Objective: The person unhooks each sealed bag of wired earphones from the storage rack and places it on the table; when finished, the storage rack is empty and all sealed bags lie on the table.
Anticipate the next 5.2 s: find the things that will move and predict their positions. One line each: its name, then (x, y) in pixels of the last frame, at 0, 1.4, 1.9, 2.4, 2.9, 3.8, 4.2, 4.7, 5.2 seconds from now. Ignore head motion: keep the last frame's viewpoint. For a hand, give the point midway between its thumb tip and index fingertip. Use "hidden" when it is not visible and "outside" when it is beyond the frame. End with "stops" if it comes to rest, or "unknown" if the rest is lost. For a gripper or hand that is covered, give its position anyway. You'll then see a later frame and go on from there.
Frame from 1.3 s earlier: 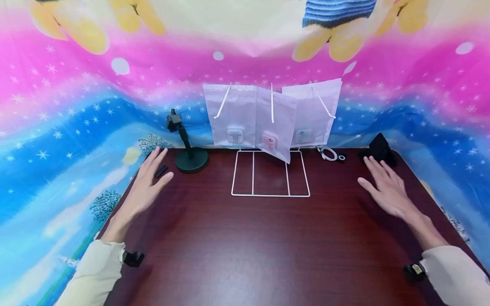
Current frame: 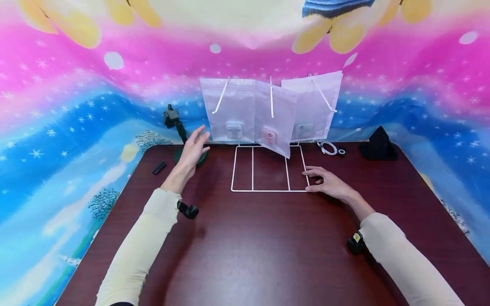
sealed bag of blue earphones: (229, 110) (228, 112) (224, 121) (219, 130) (218, 139) (212, 149) (207, 160) (197, 175) (199, 188)
left hand: (203, 129) (203, 89) (200, 94) (194, 98) (192, 102) (180, 111) (169, 121) (167, 140) (171, 151)

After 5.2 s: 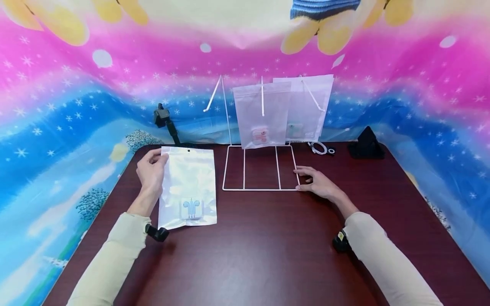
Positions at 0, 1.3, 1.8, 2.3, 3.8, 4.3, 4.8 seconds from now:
sealed bag of blue earphones: (188, 187) (206, 193) stops
sealed bag of pink earphones: (262, 115) (262, 115) (262, 115) (261, 115) (263, 150) (235, 164) (161, 179)
left hand: (162, 150) (187, 140) (221, 109) (236, 94) (234, 122) (199, 134) (114, 153)

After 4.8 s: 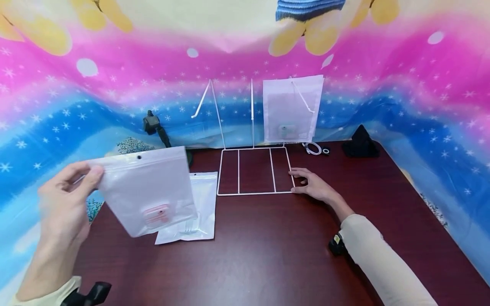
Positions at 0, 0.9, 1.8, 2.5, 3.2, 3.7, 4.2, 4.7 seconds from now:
sealed bag of pink earphones: (145, 190) (93, 207) (117, 210) (133, 217) (130, 220) stops
left hand: (99, 164) (46, 177) (87, 175) (112, 186) (129, 165) (189, 156) (214, 168) (217, 173)

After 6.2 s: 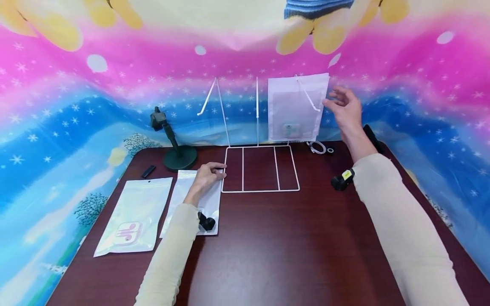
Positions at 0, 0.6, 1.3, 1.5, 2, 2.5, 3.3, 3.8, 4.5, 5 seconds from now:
sealed bag of green earphones: (296, 109) (300, 113) (307, 127) (310, 134) (314, 143) (319, 153) (335, 185) (332, 193) (325, 189) (325, 194)
right hand: (323, 93) (319, 90) (325, 97) (330, 102) (337, 111) (351, 121) (357, 152) (348, 158) (342, 158) (344, 157)

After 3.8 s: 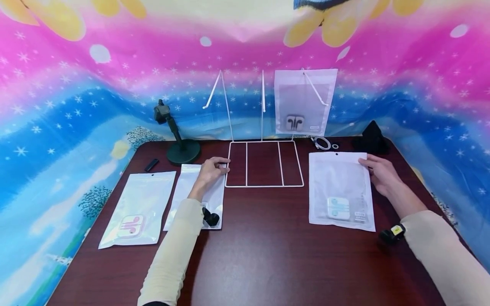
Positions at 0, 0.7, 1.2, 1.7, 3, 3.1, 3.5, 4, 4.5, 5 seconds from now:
sealed bag of black earphones: (304, 102) (304, 102) (304, 102) (304, 102) (307, 105) (307, 107) (311, 118) (318, 130) (326, 139) hidden
right hand: (353, 155) (347, 155) (349, 153) (349, 138) (327, 81) (326, 82) (333, 89) (343, 100) (352, 107) unknown

